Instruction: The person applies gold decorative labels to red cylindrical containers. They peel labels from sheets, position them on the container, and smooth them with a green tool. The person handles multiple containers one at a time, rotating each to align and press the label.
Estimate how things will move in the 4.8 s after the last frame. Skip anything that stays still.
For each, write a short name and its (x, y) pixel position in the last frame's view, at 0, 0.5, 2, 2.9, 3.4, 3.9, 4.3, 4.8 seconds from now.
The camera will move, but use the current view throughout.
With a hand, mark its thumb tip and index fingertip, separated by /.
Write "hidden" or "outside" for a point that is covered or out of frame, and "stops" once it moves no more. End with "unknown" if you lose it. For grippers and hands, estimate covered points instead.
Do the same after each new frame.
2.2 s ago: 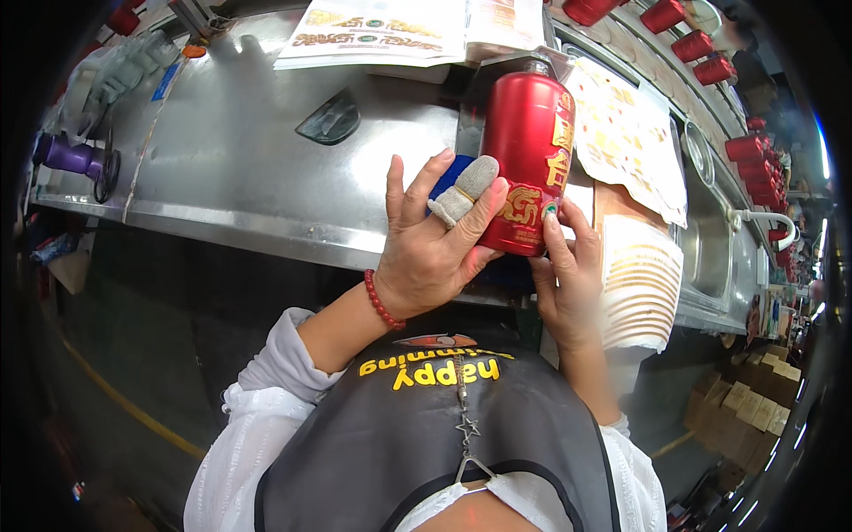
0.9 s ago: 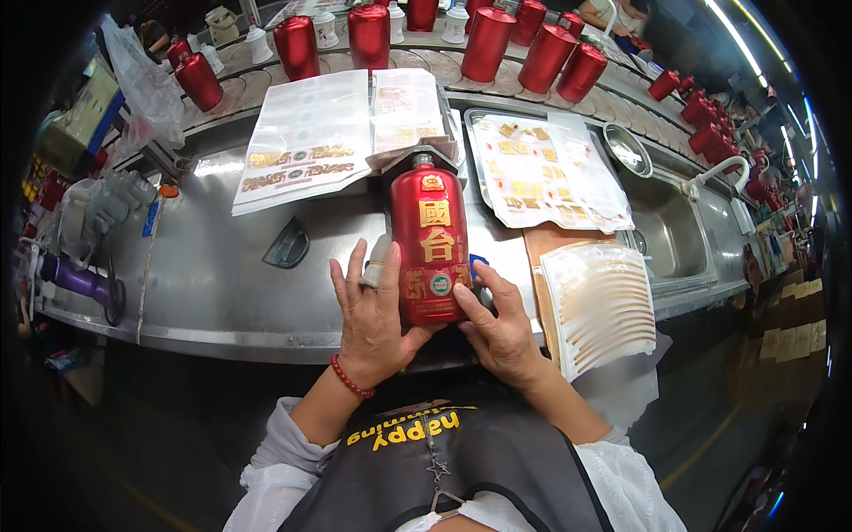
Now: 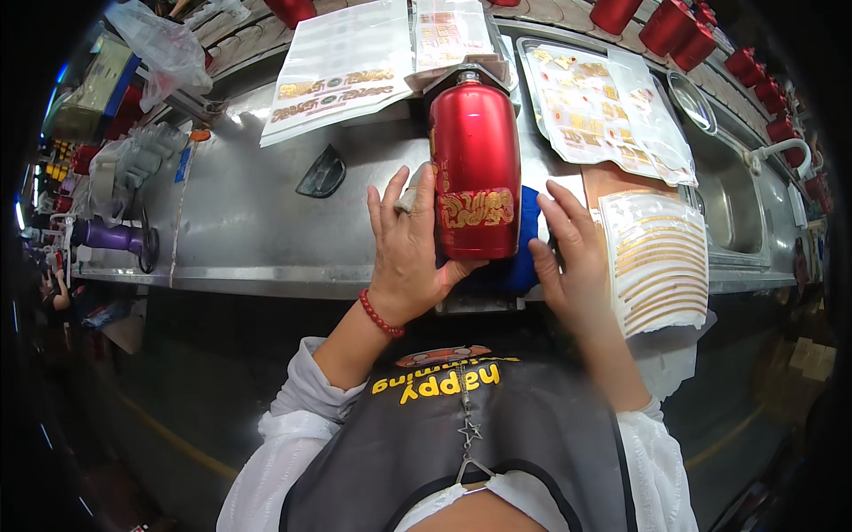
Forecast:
dark green scraper: hidden (542, 235) hidden (545, 227) (558, 221) (573, 215) (474, 185) (552, 213)
left hand: (490, 263)/(429, 169) (491, 267)/(485, 205) (479, 265)/(466, 204) (477, 258)/(524, 232) (469, 254)/(464, 177) (470, 244)/(503, 200) (473, 253)/(434, 164) (480, 256)/(428, 163)
right hand: (535, 240)/(544, 194) (535, 218)/(534, 204) (545, 234)/(531, 191) (545, 205)/(550, 197) (531, 225)/(491, 185) (566, 222)/(563, 175) (481, 182)/(488, 160) (547, 191)/(552, 181)

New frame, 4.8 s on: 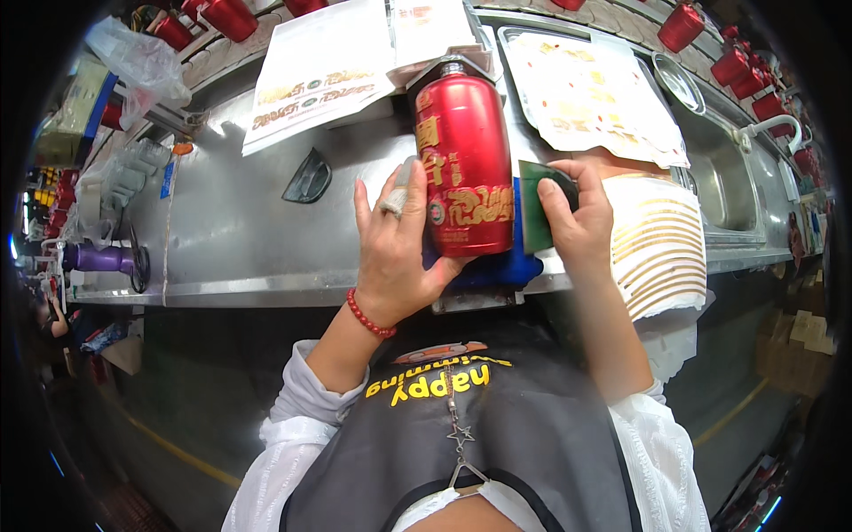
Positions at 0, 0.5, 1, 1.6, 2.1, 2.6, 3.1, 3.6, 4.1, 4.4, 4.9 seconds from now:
dark green scraper: (543, 203) (499, 253) (494, 279) (495, 229) (530, 234) (519, 226) (527, 214) (448, 189) (527, 211) (527, 218) (531, 216)
left hand: (472, 252)/(412, 162) (467, 254)/(412, 164) (476, 253)/(414, 166) (483, 253)/(418, 157) (471, 229)/(416, 156) (476, 254)/(421, 158) (487, 252)/(418, 158) (489, 249)/(418, 164) (484, 249)/(416, 161) (481, 262)/(428, 177) (480, 281)/(516, 238)
right hand: (536, 181)/(540, 170) (514, 243)/(510, 226) (513, 269)/(502, 243) (508, 264)/(494, 241) (534, 210)/(531, 199) (520, 212)/(518, 183) (531, 195)/(533, 172) (456, 195)/(459, 172) (523, 191)/(527, 171) (530, 196)/(533, 178) (530, 201)/(527, 187)

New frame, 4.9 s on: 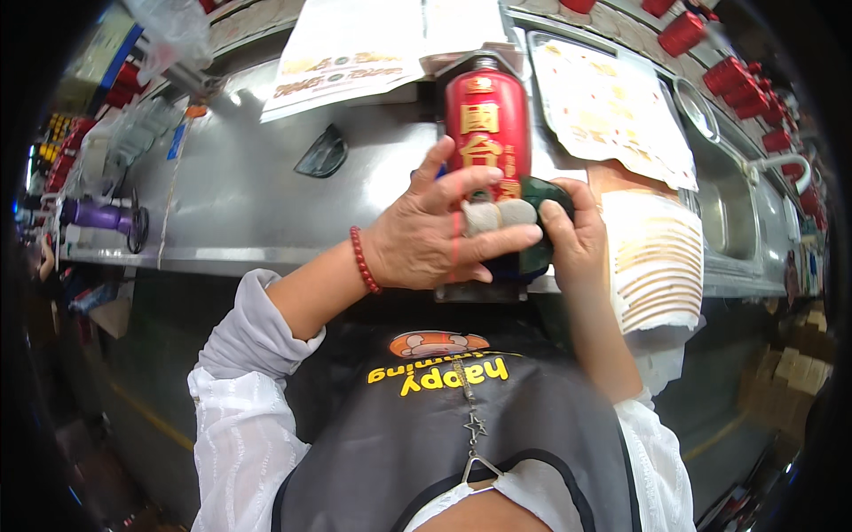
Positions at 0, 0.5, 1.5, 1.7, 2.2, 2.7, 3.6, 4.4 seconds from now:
dark green scraper: (543, 215) hidden hidden hidden hidden (672, 304) hidden hidden
thin gold label strip: hidden (644, 316) (646, 318) (645, 318) (648, 320) (633, 314) (479, 238) (477, 237)
left hand: (486, 274)/(528, 234) (458, 261)/(437, 189) (436, 232)/(415, 172) (432, 223)/(412, 163) (553, 315)/(572, 290) (612, 313)/(607, 305) (454, 240)/(444, 240) (466, 247)/(441, 180)
right hand: (544, 200)/(541, 187) (676, 271)/(667, 256) (648, 323)/(655, 321) (649, 324)/(657, 322) (646, 327)/(652, 326) (631, 312)/(642, 294) (509, 240)/(526, 239) (514, 241)/(531, 240)

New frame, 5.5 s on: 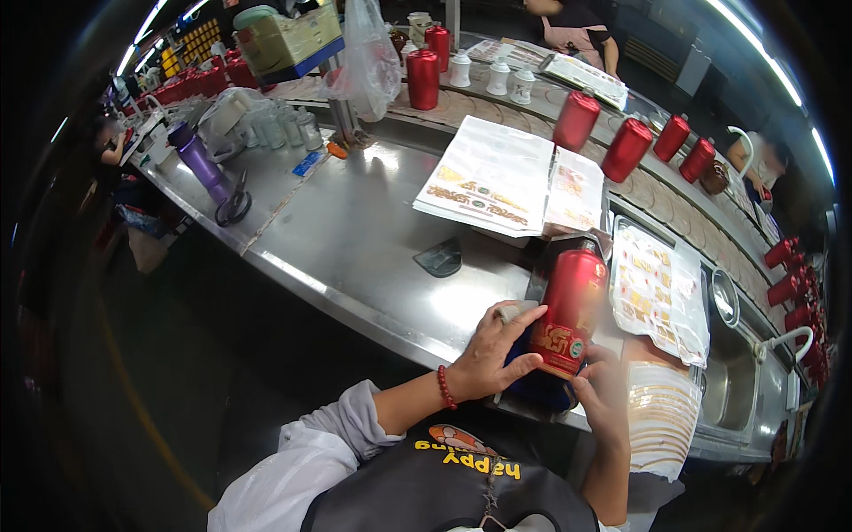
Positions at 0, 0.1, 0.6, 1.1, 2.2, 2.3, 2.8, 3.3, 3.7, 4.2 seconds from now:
left hand: (542, 367)/(542, 309) (546, 363)/(542, 305) (539, 377)/(541, 302) (538, 358)/(536, 299) (549, 363)/(533, 299) (549, 362)/(532, 299) (551, 364)/(534, 300) (533, 348)/(530, 303) (515, 362)/(529, 332) (522, 388)/(544, 380)
right hand: (573, 381)/(578, 383) (575, 381)/(579, 384) (572, 376)/(576, 378) (580, 379)/(581, 381) (596, 371)/(585, 381) (591, 372)/(582, 380) (565, 371)/(581, 379) (568, 369)/(583, 379) (568, 369)/(584, 379) (575, 366)/(579, 377)

